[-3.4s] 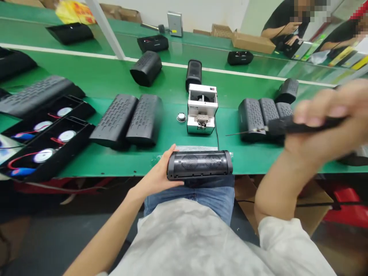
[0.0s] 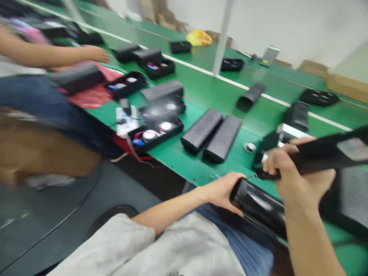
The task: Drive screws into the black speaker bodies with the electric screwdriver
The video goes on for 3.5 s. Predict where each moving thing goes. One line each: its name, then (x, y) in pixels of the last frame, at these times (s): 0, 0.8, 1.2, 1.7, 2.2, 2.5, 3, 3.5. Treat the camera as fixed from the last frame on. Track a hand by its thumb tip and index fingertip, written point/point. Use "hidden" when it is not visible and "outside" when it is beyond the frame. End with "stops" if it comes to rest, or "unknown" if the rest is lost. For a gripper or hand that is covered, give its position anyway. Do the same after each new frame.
black electric screwdriver: (319, 156) outside outside outside (363, 168) (365, 164) outside outside
left hand: (245, 227)/(249, 182) (240, 212)/(248, 169) (242, 214)/(250, 170) (241, 214)/(249, 171) (240, 212)/(248, 175) (240, 211)/(247, 174) (238, 205)/(245, 166) (241, 209)/(246, 166)
right hand: (280, 152)/(302, 149) outside outside (311, 148)/(336, 146) (294, 157)/(307, 159) (295, 157)/(309, 157) outside outside

